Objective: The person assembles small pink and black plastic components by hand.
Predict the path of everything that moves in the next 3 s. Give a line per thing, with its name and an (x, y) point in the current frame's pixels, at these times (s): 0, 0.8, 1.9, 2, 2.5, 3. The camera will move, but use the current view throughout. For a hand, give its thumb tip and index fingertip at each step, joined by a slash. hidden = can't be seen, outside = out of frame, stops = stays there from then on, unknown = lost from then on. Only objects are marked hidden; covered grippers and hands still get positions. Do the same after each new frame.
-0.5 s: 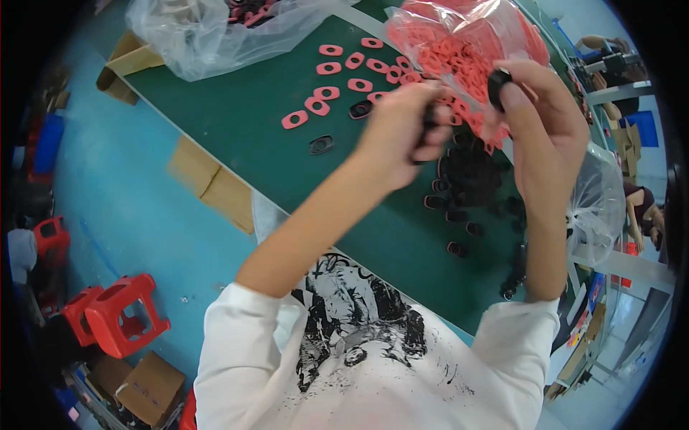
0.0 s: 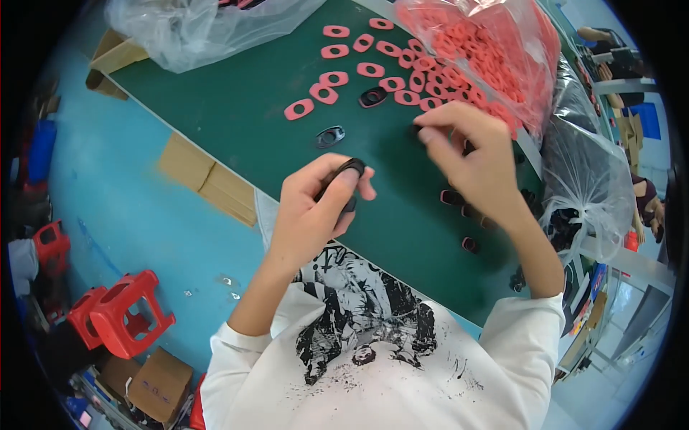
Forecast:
black oval plastic shell: (418, 130) (385, 172) (366, 119) (351, 97) (323, 93) (328, 93)
bunch of black plastic shells: (342, 185) (336, 199) (246, 134) (250, 132) (306, 111) hidden
left hand: (350, 170)/(367, 175) (338, 176)/(357, 176) (248, 88)/(271, 113) (250, 89)/(274, 112) (321, 123)/(295, 118) (310, 117)/(290, 122)
right hand: (424, 138)/(419, 127) (486, 208)/(482, 192) (370, 139)/(358, 114) (361, 113)/(347, 88) (333, 104)/(325, 82) (340, 100)/(346, 84)

